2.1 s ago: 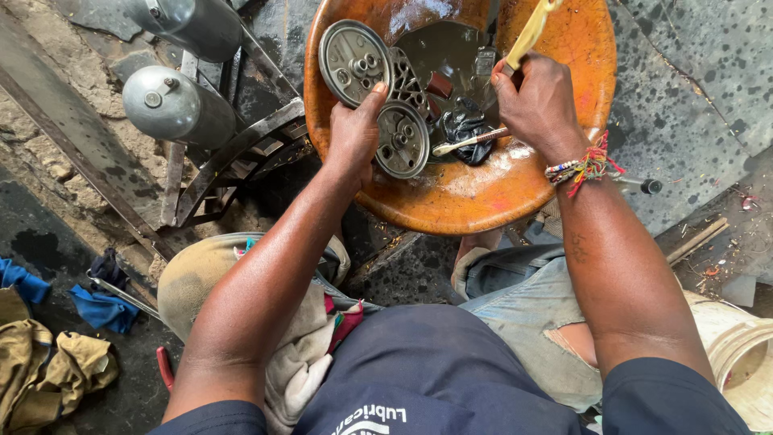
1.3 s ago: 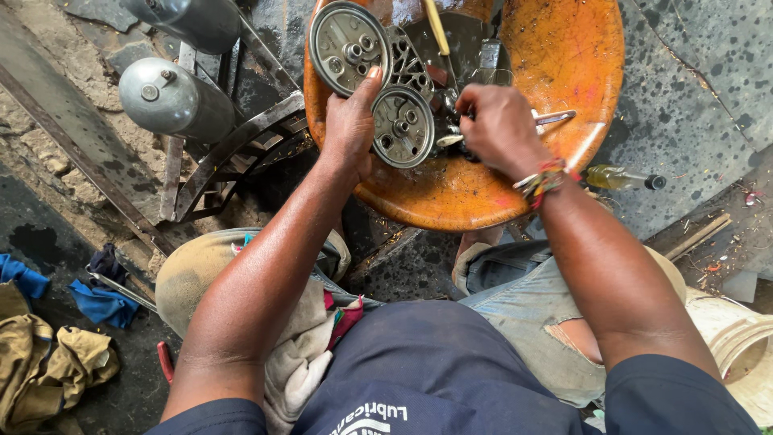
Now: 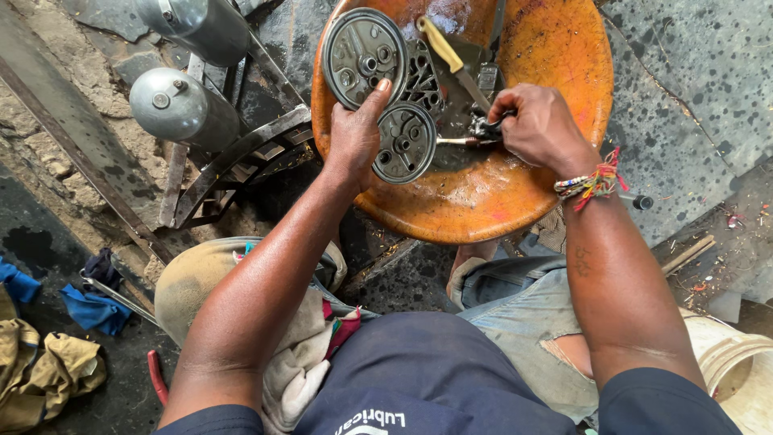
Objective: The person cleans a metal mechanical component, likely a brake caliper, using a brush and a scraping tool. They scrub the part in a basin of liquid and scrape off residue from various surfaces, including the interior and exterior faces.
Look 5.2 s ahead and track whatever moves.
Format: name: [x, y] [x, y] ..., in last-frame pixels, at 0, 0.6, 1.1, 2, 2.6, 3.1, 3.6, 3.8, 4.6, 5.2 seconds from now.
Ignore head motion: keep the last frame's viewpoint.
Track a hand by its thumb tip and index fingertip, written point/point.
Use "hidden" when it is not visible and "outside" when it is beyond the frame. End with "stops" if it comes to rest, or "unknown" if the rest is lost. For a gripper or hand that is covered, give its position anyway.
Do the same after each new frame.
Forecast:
grey metal double-disc filter housing: [386, 94] [385, 96] [388, 95] [386, 100] [404, 111] [407, 110] [412, 105] [411, 112] [406, 100] [405, 90]
black rag: [488, 126] [503, 117] [473, 106] [476, 109] [455, 106] [439, 101] [428, 110] [441, 107] [433, 120] [424, 120]
left hand: [384, 87]/[386, 85] [380, 86]/[378, 82] [382, 84]/[377, 82] [374, 87]/[381, 78] [397, 102]/[405, 94] [405, 107]/[412, 95] [408, 105]/[419, 96] [406, 103]/[416, 94] [393, 94]/[406, 88] [395, 90]/[399, 78]
right hand: [515, 119]/[499, 119] [500, 132]/[511, 109] [476, 109]/[488, 75] [497, 100]/[487, 89] [467, 100]/[461, 94] [453, 105]/[446, 99] [432, 134]/[422, 122] [459, 104]/[446, 96] [445, 134]/[438, 124] [433, 131]/[428, 117]

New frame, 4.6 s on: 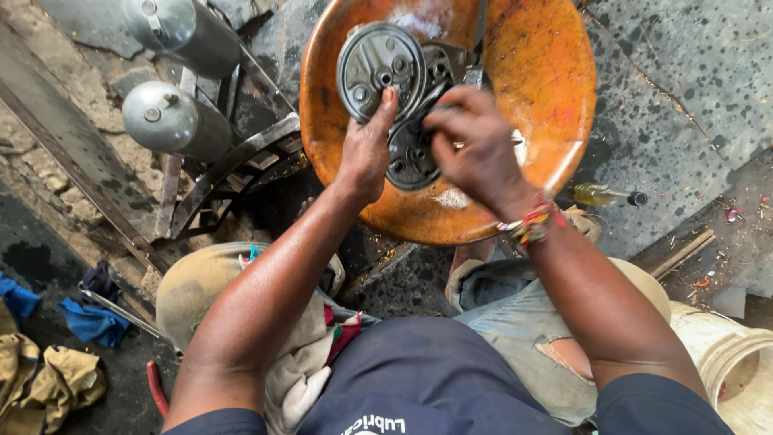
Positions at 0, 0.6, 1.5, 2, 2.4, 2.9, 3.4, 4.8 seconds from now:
grey metal double-disc filter housing: [401, 101] [399, 91] [368, 78] [374, 80] [374, 81] [378, 79] [381, 79] [407, 93]
black rag: [428, 121] [418, 121] [433, 133] [437, 142] [435, 152] [427, 144] hidden [495, 149]
left hand: [388, 96]/[400, 89] [389, 92]/[393, 80] [343, 74]/[346, 58] [353, 75]/[348, 55] [344, 70]/[379, 60] [347, 72]/[384, 65] [353, 76]/[367, 58] [375, 81]/[419, 69]
right hand: [440, 134]/[432, 125] [428, 132]/[422, 118] [429, 143]/[446, 139] [427, 145]/[425, 130] [419, 158]/[426, 141] [425, 164]/[400, 147] [424, 167]/[395, 147] [478, 121]/[469, 117]

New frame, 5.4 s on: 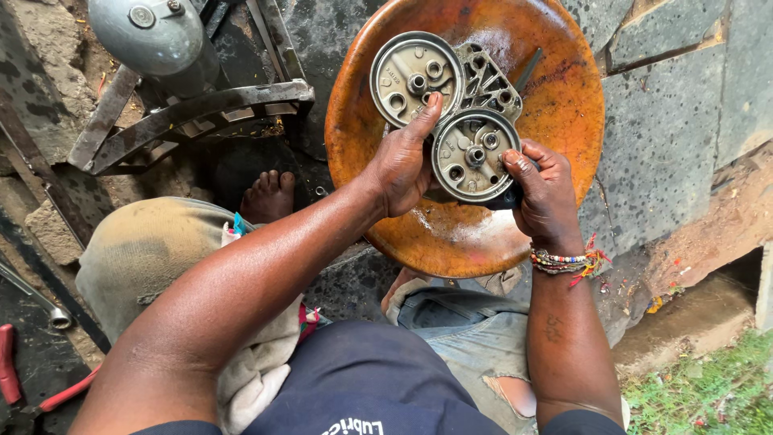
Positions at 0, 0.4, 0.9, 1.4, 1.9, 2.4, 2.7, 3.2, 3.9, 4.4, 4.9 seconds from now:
grey metal double-disc filter housing: [449, 111] [438, 107] [437, 103] [446, 104] [444, 100] [488, 100] [516, 139] [473, 156] [477, 136] [492, 150] [456, 115]
black rag: [510, 193] [535, 161] [455, 181] [465, 178] [447, 192] [473, 167] [489, 169] [524, 172] [515, 153] [505, 182] [506, 157]
left hand: [434, 97]/[461, 108] [425, 95]/[447, 111] [429, 101]/[444, 124] [443, 111]/[454, 112] [442, 113]/[453, 120] [476, 132]/[478, 100] [512, 200]/[524, 112] [479, 205]/[467, 142] [475, 179]/[475, 111] [467, 184]/[502, 114] [455, 123]/[461, 80]
right hand: [509, 157]/[497, 149] [538, 151]/[541, 134] [445, 181]/[441, 170] [446, 172]/[454, 166] [430, 188]/[431, 176] [449, 152]/[465, 141] [476, 163]/[470, 132] [484, 164]/[515, 124] [496, 142]/[505, 128] [520, 136]/[506, 124] [497, 147]/[494, 152]

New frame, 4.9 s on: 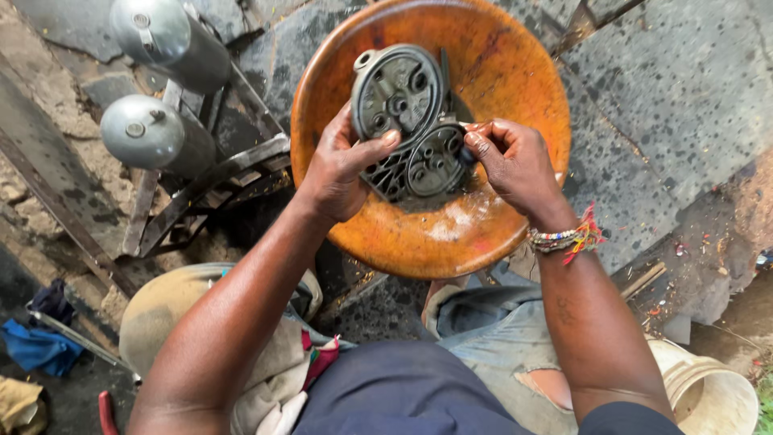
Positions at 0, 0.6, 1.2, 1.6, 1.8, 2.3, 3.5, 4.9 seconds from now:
grey metal double-disc filter housing: [408, 127] [410, 137] [408, 138] [408, 141] [410, 142] [408, 140] [378, 134] [350, 136]
white and red toothbrush: [454, 124] [454, 124] [454, 124] [454, 124] [454, 124] [454, 124] [454, 124] [446, 91]
left hand: [394, 139]/[394, 97] [390, 144]/[397, 110] [385, 138]/[386, 113] [388, 142]/[388, 114] [391, 144]/[391, 115] [388, 140]/[389, 115] [379, 121]/[360, 95] [312, 86]/[367, 87]
right hand: [468, 139]/[469, 144] [458, 152]/[444, 138] [457, 153]/[446, 148] [455, 154]/[443, 144] [452, 153]/[438, 136] [454, 154]/[441, 144] [396, 200]/[411, 165] [466, 126]/[463, 94]

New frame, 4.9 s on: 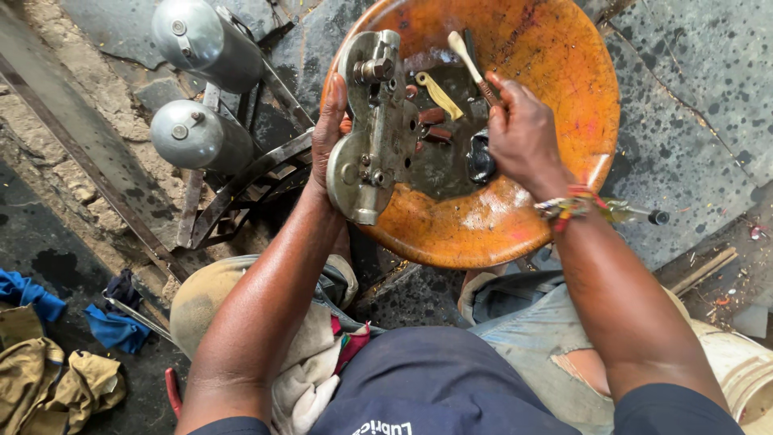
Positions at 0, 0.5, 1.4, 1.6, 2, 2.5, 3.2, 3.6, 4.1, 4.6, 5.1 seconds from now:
grey metal double-disc filter housing: [372, 127] [367, 122] [409, 165] [417, 156] [434, 80] [391, 84] [384, 79] [379, 73] [414, 87] stops
white and red toothbrush: [475, 73] [394, 145] [466, 155] stops
dark-handled paintbrush: [473, 75] [473, 75] [473, 75] [473, 75] [471, 78] [469, 80] [509, 68] [440, 121] [486, 95] [477, 110] [471, 122]
left hand: [330, 80]/[389, 75] [339, 79]/[398, 79] [406, 96]/[448, 140] [386, 102]/[442, 117] [432, 110]/[426, 95] [367, 85]/[371, 77] [365, 87]/[366, 79] [374, 88]/[372, 78] [414, 112]/[413, 95] stops
right hand: [498, 108]/[494, 74] [428, 178]/[410, 149] [452, 125]/[460, 62] [458, 103]/[453, 84] [491, 91]/[466, 88] [468, 116]/[487, 90] [493, 75]/[505, 65] [430, 118]/[432, 110] [464, 83]/[464, 83] [465, 104]/[465, 99] [464, 116]/[460, 111]

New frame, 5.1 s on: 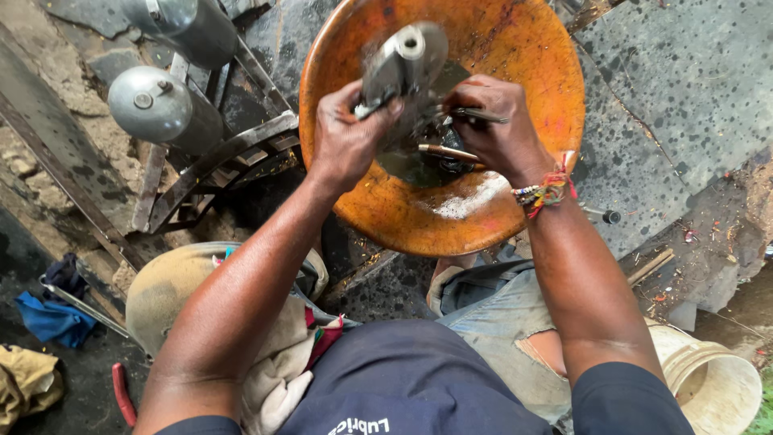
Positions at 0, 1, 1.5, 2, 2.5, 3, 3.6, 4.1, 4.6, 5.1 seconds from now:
grey metal double-disc filter housing: [402, 82] [402, 99] [395, 87] [370, 66] [371, 59] [365, 56] [374, 64] [404, 86] [402, 86] [393, 80]
dark-handled paintbrush: [469, 114] [477, 107] [473, 112] [470, 118] [467, 124] [460, 120] [544, 75] [501, 106] [505, 110] [510, 100]
left hand: [400, 105]/[400, 87] [392, 105]/[393, 93] [388, 105]/[390, 96] [364, 79]/[363, 71] [359, 66]/[355, 46] [347, 63]/[346, 47] [338, 59]/[344, 52] [380, 89]/[382, 84] [383, 91]/[384, 84] [373, 81]/[377, 73]
right hand: [449, 113]/[446, 107] [457, 111]/[455, 102] [456, 121]/[454, 110] [434, 115]/[433, 105] [438, 114]/[447, 106] [438, 110]/[446, 101] [486, 83]/[486, 69] [476, 117]/[471, 105] [470, 119]/[469, 108] [474, 110]/[471, 100]

